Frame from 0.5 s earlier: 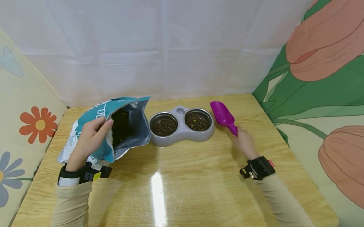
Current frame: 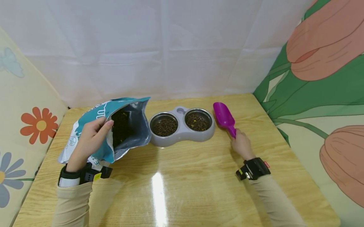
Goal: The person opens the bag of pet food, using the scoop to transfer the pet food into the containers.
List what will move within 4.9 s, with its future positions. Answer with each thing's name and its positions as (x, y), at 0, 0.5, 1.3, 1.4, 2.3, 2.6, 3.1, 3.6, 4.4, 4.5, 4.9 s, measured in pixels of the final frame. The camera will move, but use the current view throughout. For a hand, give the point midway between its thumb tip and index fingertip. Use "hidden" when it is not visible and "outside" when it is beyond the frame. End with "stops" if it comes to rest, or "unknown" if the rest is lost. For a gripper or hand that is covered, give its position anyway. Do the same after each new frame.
teal and white pet food bag: (107, 132) (108, 132) (107, 132) (107, 132) (108, 131) (108, 131) (108, 132) (111, 134) (113, 136) (114, 136) (116, 133)
left hand: (117, 127) (117, 127) (117, 127) (116, 127) (116, 127) (116, 128) (116, 127) (112, 125) (107, 115) (107, 114) (102, 111)
right hand: (242, 134) (241, 132) (211, 131) (201, 134) (156, 145) (152, 144) (154, 144) (157, 138) (158, 121) (157, 119) (153, 112)

